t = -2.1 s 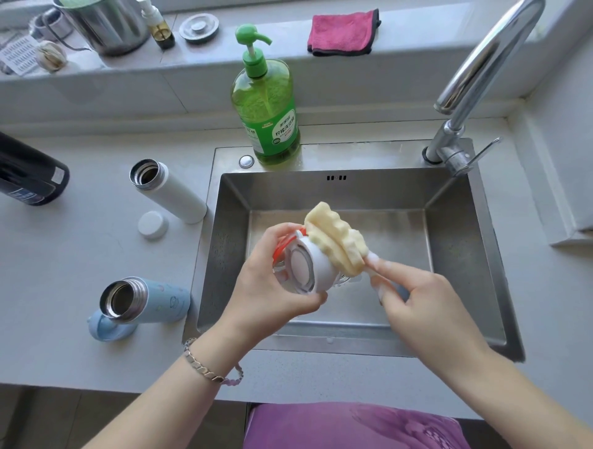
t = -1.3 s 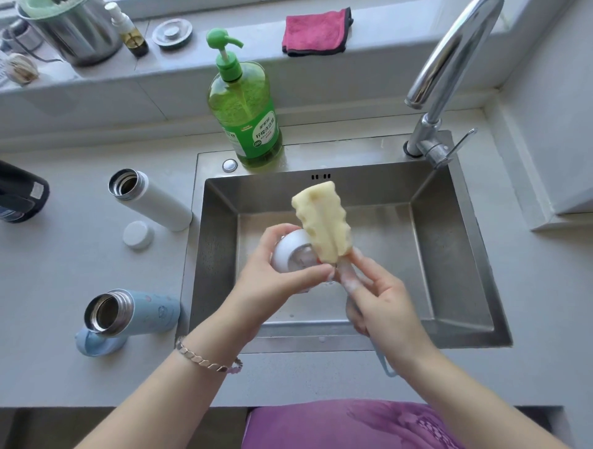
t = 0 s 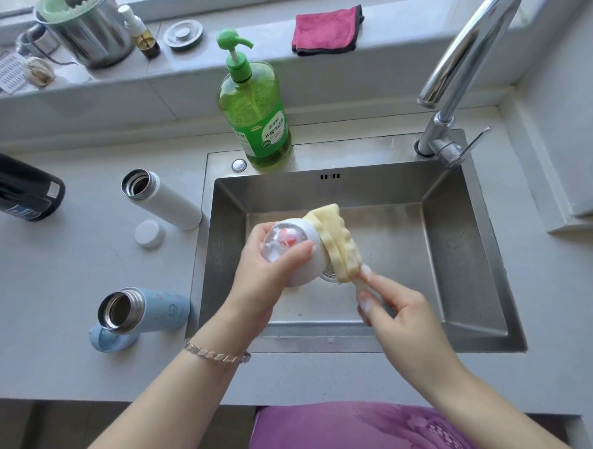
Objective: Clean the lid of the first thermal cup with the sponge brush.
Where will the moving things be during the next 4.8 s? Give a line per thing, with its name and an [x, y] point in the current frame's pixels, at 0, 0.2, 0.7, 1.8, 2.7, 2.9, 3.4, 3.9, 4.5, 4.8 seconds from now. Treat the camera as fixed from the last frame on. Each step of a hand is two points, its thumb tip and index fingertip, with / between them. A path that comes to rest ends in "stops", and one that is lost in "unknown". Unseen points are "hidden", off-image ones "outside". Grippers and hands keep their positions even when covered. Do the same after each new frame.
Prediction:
white domed cup lid with red loop: [294, 248] [285, 249] [289, 252] [295, 256] [282, 251] [290, 262] [293, 264] [262, 240] [277, 253] [275, 255]
yellow sponge brush with blue handle: [338, 247] [374, 233] [332, 259] [343, 274] [315, 268] [319, 262] [323, 260] [356, 254] [355, 249] [352, 253]
left hand: [312, 250]/[298, 227] [276, 222]/[301, 234] [269, 233]/[301, 233] [280, 237]/[295, 228] [258, 227]/[281, 226] [265, 233]/[288, 235] [272, 236]/[294, 237] [242, 222]/[250, 218] [287, 257]/[274, 238] [282, 257]/[268, 240]
right hand: [355, 290]/[339, 260] [394, 268]/[386, 243] [377, 297]/[347, 279] [374, 280]/[346, 264] [349, 300]/[324, 285] [349, 292]/[328, 273] [349, 288]/[327, 271] [382, 278]/[368, 258] [370, 265]/[366, 266] [367, 272]/[362, 271]

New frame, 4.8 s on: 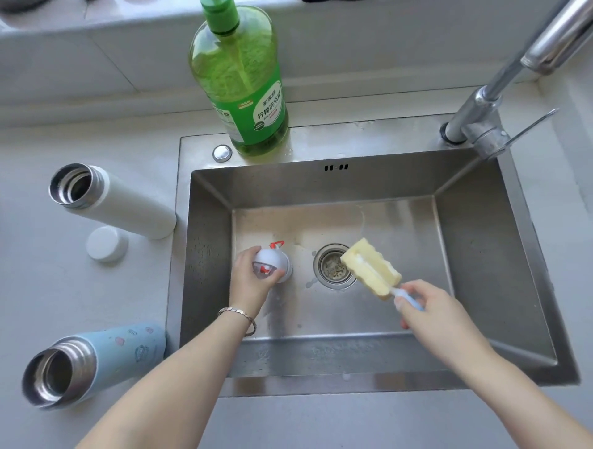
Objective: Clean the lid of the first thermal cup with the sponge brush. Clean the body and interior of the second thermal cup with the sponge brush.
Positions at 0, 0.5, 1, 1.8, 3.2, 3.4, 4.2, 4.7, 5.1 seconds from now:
yellow sponge brush with blue handle: [375, 271] [352, 276] [310, 296] [402, 274] [404, 283] [423, 263] [420, 275] [450, 270] [492, 279]
light blue patterned thermal cup: [104, 362] [104, 362] [101, 360] [354, 288] [362, 313] [344, 290] [349, 287] [385, 317] [403, 330]
left hand: [280, 269]/[262, 247] [281, 277]/[262, 243] [99, 373]/[83, 394] [329, 295]/[348, 308] [359, 330]/[343, 339] [313, 306]/[339, 303] [315, 294]/[333, 294] [346, 375]/[354, 341] [371, 377]/[370, 349]
right hand: [396, 297]/[389, 294] [378, 303]/[370, 297] [340, 324]/[332, 320] [470, 330]/[428, 297] [442, 324]/[414, 291] [459, 310]/[431, 279] [464, 335]/[439, 303] [472, 301]/[415, 294] [491, 345]/[442, 293]

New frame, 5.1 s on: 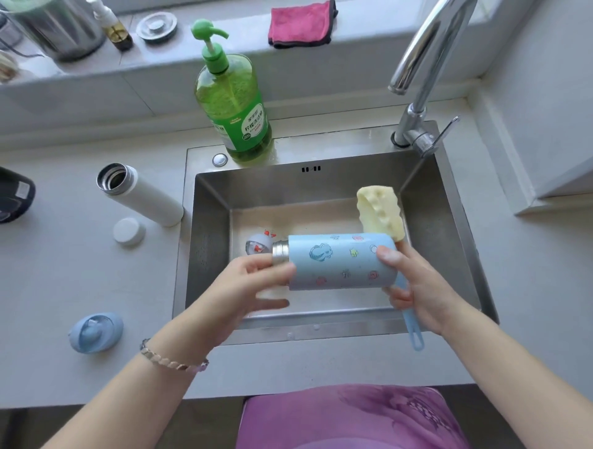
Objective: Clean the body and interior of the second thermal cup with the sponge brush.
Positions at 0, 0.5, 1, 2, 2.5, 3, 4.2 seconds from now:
yellow sponge brush with blue handle: [383, 218] [341, 238] [324, 244] [346, 223] [347, 222] [327, 239] [365, 236]
light blue patterned thermal cup: [335, 261] [299, 252] [297, 259] [304, 237] [307, 242] [312, 265] [288, 262]
left hand: [303, 275]/[308, 266] [270, 254]/[287, 261] [279, 255]/[293, 260] [276, 232]/[292, 238] [296, 243]/[303, 247] [295, 266]/[267, 287] [290, 272]/[285, 275]
right hand: [376, 253]/[361, 236] [366, 265]/[355, 257] [345, 267]/[337, 244] [361, 255]/[341, 229] [354, 251]/[339, 221] [339, 259]/[320, 238] [379, 254]/[365, 234]

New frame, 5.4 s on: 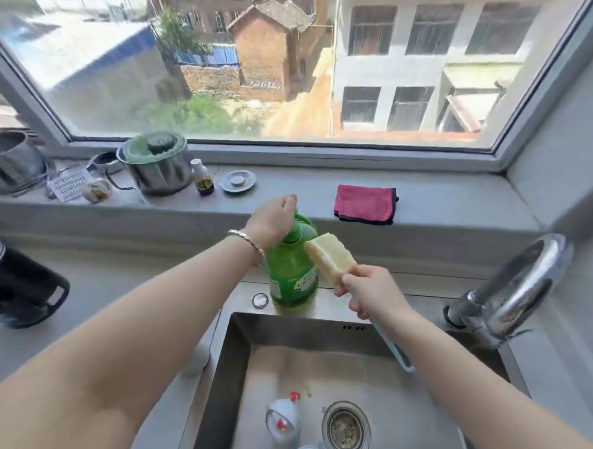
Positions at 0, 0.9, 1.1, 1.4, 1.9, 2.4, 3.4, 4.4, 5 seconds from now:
yellow sponge brush with blue handle: [334, 262] [331, 249] [338, 260] [386, 375] outside outside outside outside outside
light blue patterned thermal cup: [309, 447] [309, 447] [309, 447] [309, 447] outside outside outside outside outside
left hand: [291, 196]/[300, 213] [296, 197]/[304, 201] [290, 194]/[294, 182] [315, 419]/[320, 407] outside outside outside outside outside
right hand: [348, 280]/[338, 282] [341, 267]/[329, 269] [349, 279]/[338, 283] [400, 399]/[395, 415] outside outside outside outside outside/[404, 448]

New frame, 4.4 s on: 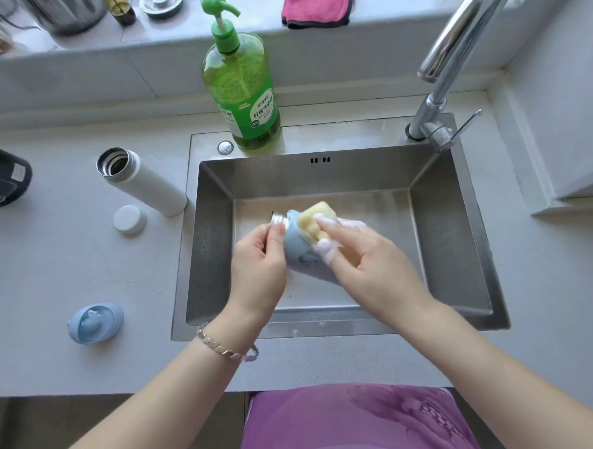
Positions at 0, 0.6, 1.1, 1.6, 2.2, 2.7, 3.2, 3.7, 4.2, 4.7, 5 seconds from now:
yellow sponge brush with blue handle: [318, 222] [359, 226] [380, 214] [372, 220] [366, 219] [397, 213] [345, 229] [354, 225] [363, 233] [353, 241] [348, 237]
light blue patterned thermal cup: [306, 250] [304, 239] [297, 240] [310, 243] [306, 242] [329, 226] [285, 227] [283, 221] [311, 225] [308, 255] [311, 262]
left hand: [281, 218]/[287, 245] [256, 231]/[279, 240] [250, 243]/[269, 241] [253, 239]/[279, 240] [250, 226]/[278, 233] [282, 171]/[296, 177] [301, 190]/[300, 208] [297, 184]/[293, 207] [321, 192]/[327, 207] [329, 244]/[331, 234] [337, 267]/[321, 222]
right hand: [321, 239]/[309, 214] [346, 253]/[348, 211] [384, 236]/[377, 226] [378, 239]/[369, 260] [384, 241]/[384, 268] [359, 236]/[361, 234] [354, 259]/[342, 246] [349, 248]/[349, 274] [361, 252]/[371, 282] [360, 258]/[361, 279] [354, 250]/[350, 269]

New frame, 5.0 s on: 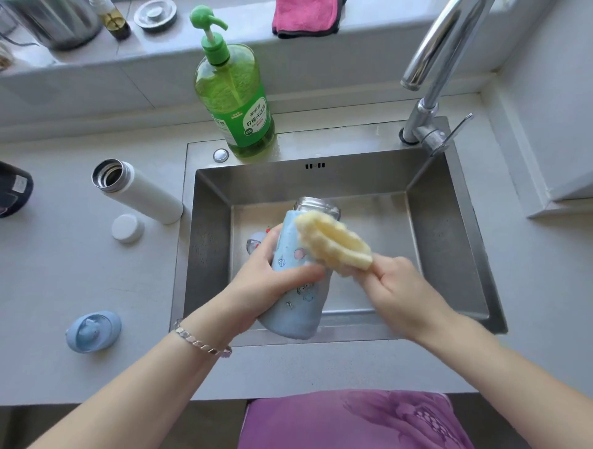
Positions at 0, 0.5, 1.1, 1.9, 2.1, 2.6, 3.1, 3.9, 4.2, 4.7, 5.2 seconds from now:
yellow sponge brush with blue handle: [337, 244] [345, 235] [341, 233] [348, 249] [366, 234] [346, 282] [326, 260] [320, 281] [337, 273] [326, 273] [316, 266]
light blue patterned thermal cup: [299, 270] [300, 268] [301, 261] [288, 242] [290, 249] [310, 284] [277, 271] [286, 283] [304, 284] [298, 286] [300, 288]
left hand: [323, 275]/[311, 229] [327, 291]/[308, 218] [302, 291]/[299, 220] [300, 275]/[282, 209] [295, 284]/[284, 216] [299, 308]/[314, 245] [274, 306]/[278, 235] [280, 317]/[287, 249] [295, 308]/[302, 247] [308, 316]/[302, 250] [306, 318]/[305, 255]
right hand: [342, 257]/[340, 276] [357, 250]/[361, 267] [357, 239]/[355, 257] [353, 265]/[362, 295] [379, 251]/[374, 262] [344, 283]/[339, 283] [382, 243]/[348, 240] [357, 259]/[339, 254] [346, 260]/[357, 271] [314, 236]/[321, 272] [304, 227]/[309, 260]

